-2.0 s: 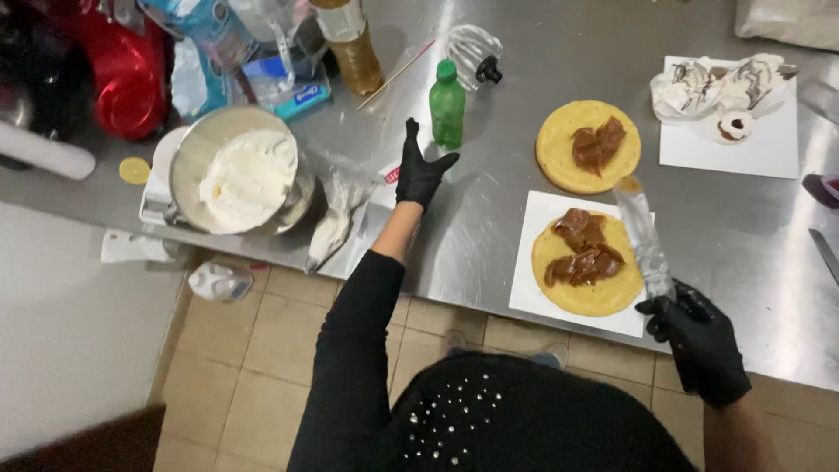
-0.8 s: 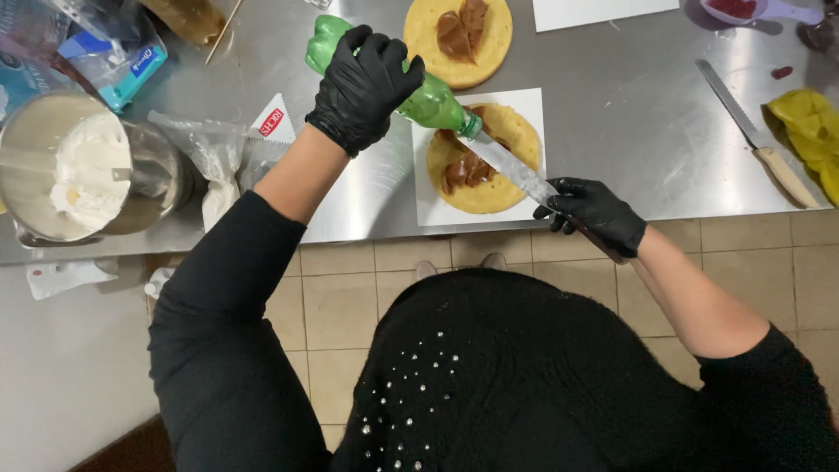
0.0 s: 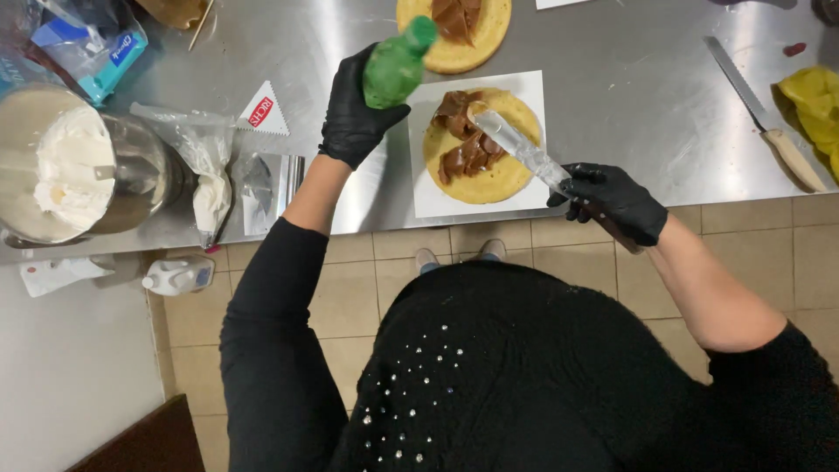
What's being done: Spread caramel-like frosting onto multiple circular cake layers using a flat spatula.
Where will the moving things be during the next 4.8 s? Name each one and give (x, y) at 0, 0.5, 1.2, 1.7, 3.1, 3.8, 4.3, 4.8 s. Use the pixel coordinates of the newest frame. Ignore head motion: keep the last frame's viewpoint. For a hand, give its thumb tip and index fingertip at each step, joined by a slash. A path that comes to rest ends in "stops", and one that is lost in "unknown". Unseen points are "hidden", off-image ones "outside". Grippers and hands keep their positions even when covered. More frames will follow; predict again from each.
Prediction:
green plastic bottle: (396, 66) (337, 87) (337, 99) stops
flat metal spatula with wooden handle: (557, 180) (534, 153) (555, 113) (578, 103) (591, 165) (574, 138) (616, 152) (592, 196)
left hand: (408, 110)/(375, 47) (372, 123)/(305, 82) (470, 227)/(420, 166) (469, 225)/(421, 168) (474, 222)/(423, 166) (471, 220)/(422, 166) stops
right hand: (563, 185)/(550, 180) (554, 168)/(541, 153) (543, 122)/(517, 108) (582, 115)/(545, 107) (609, 189)/(591, 167) (571, 150)/(537, 134) (615, 162)/(579, 143) (608, 209)/(597, 197)

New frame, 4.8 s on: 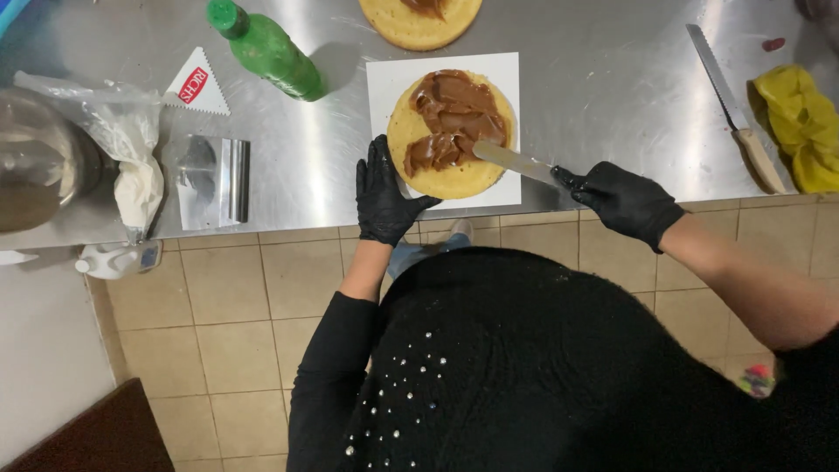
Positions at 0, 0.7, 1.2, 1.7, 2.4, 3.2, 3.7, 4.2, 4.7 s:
flat metal spatula with wooden handle: (566, 181) (559, 138) (567, 188) (598, 124) (557, 174) (559, 175) (615, 194) (596, 177) (516, 217)
right hand: (581, 197)/(572, 183) (567, 148)/(546, 133) (569, 198)/(541, 187) (601, 136)/(583, 124) (562, 189)/(540, 166) (557, 191)/(536, 179) (614, 211)/(596, 187) (599, 191)/(574, 169) (525, 243)/(515, 209)

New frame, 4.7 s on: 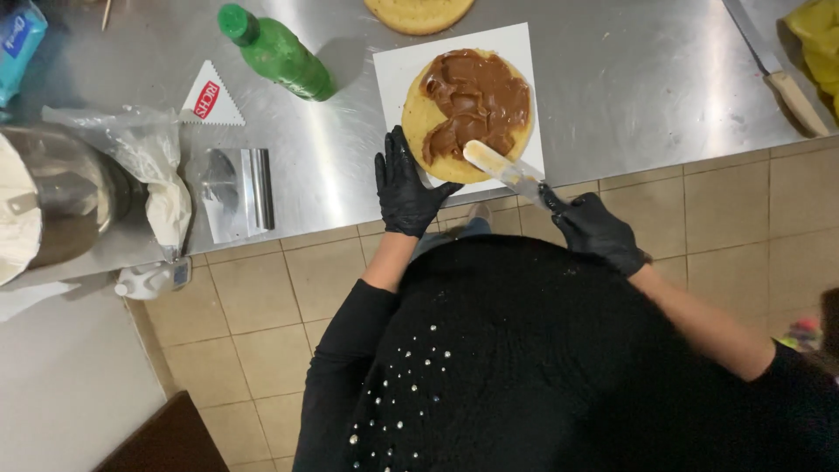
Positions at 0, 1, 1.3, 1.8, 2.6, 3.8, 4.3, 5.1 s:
flat metal spatula with wooden handle: (548, 198) (533, 210) (526, 137) (496, 130) (617, 123) (516, 117) (512, 170) (515, 106)
right hand: (559, 224)/(546, 190) (546, 228)/(534, 200) (536, 158)/(525, 128) (506, 145)/(482, 119) (621, 131)/(588, 122) (529, 132)/(497, 117) (525, 179)/(500, 162) (528, 116)/(506, 90)

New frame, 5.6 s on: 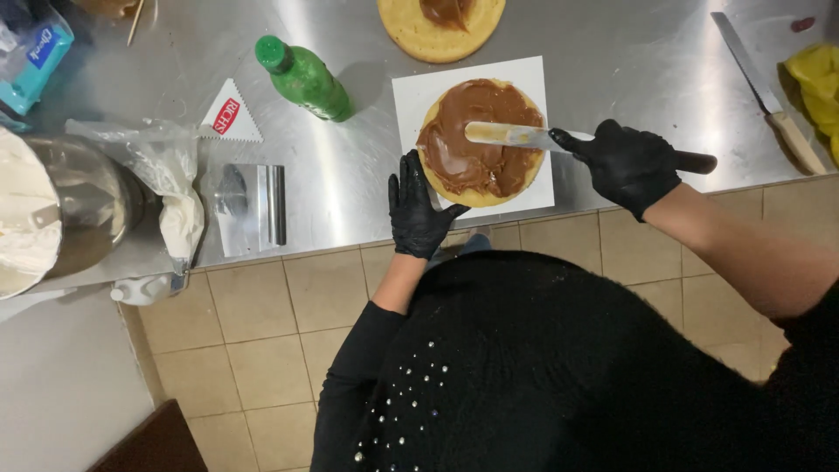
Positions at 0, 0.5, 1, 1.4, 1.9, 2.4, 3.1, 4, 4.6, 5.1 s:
flat metal spatula with wooden handle: (583, 146) (570, 158) (546, 156) (569, 180) (632, 150) (573, 220) (549, 208) (500, 243) (558, 234) (546, 267)
left hand: (467, 209)/(416, 157) (467, 207)/(415, 156) (468, 210)/(417, 157) (469, 212)/(418, 157) (466, 213)/(419, 160) (459, 216)/(412, 151) (453, 218)/(411, 147) (443, 216)/(410, 147) (440, 213)/(404, 144) (443, 209)/(408, 139)
right hand: (595, 153)/(554, 136) (581, 179)/(568, 149) (553, 165)/(538, 146) (564, 193)/(543, 179) (635, 165)/(605, 155) (587, 238)/(573, 210) (557, 232)/(542, 195) (499, 264)/(500, 240) (553, 237)/(547, 218) (547, 282)/(540, 265)

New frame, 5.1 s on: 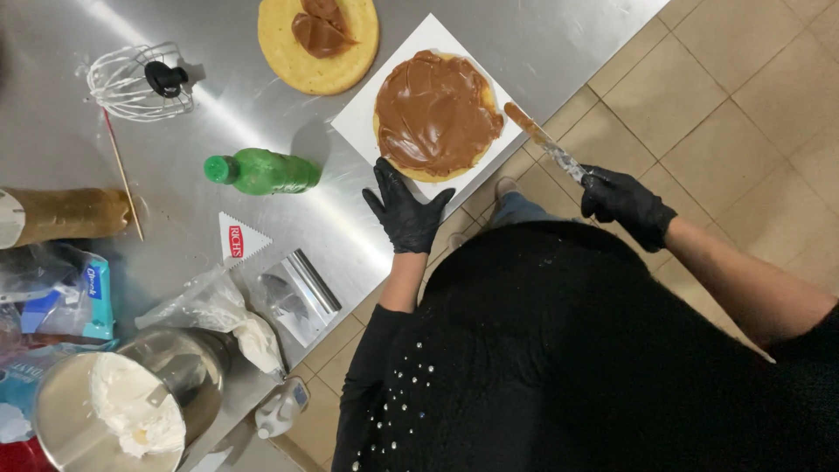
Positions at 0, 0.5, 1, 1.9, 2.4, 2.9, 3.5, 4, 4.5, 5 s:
flat metal spatula with wooden handle: (577, 172) (575, 206) (554, 162) (533, 162) (485, 130) (494, 110) (529, 150) (503, 75) (556, 109) (563, 118)
right hand: (586, 184)/(572, 173) (574, 203)/(558, 199) (566, 180)/(549, 152) (553, 173)/(526, 151) (505, 138)/(461, 132) (509, 121)/(467, 108) (543, 164)/(525, 135) (500, 89)/(496, 83) (561, 130)/(540, 103) (570, 132)/(549, 115)

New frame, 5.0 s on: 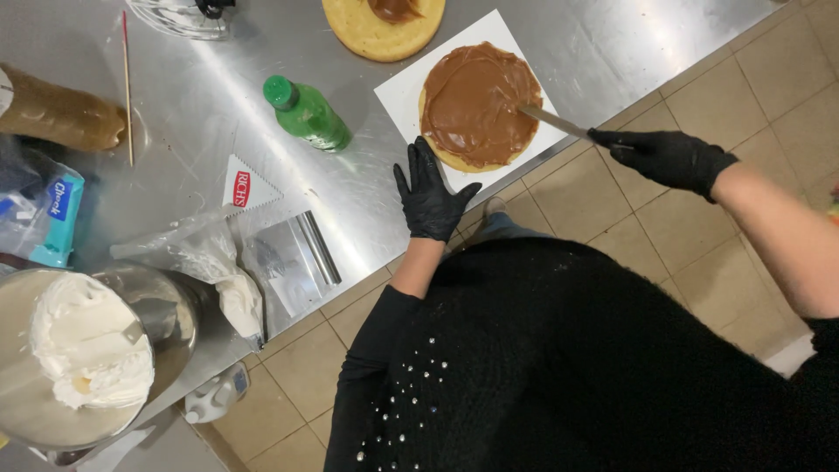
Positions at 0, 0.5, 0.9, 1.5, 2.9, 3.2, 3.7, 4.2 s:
flat metal spatula with wooden handle: (607, 140) (569, 136) (514, 109) (530, 126) (509, 165) (591, 135) (529, 191) (617, 101)
left hand: (482, 188)/(421, 140) (481, 188)/(420, 142) (477, 185)/(418, 140) (474, 186)/(414, 141) (468, 191)/(407, 146) (467, 195)/(404, 150) (465, 194)/(403, 147) (466, 202)/(405, 152)
right hand: (611, 155)/(593, 134) (570, 155)/(556, 125) (521, 128)/(504, 101) (527, 134)/(511, 126) (516, 174)/(495, 155) (585, 158)/(559, 135) (537, 200)/(520, 177) (614, 118)/(601, 85)

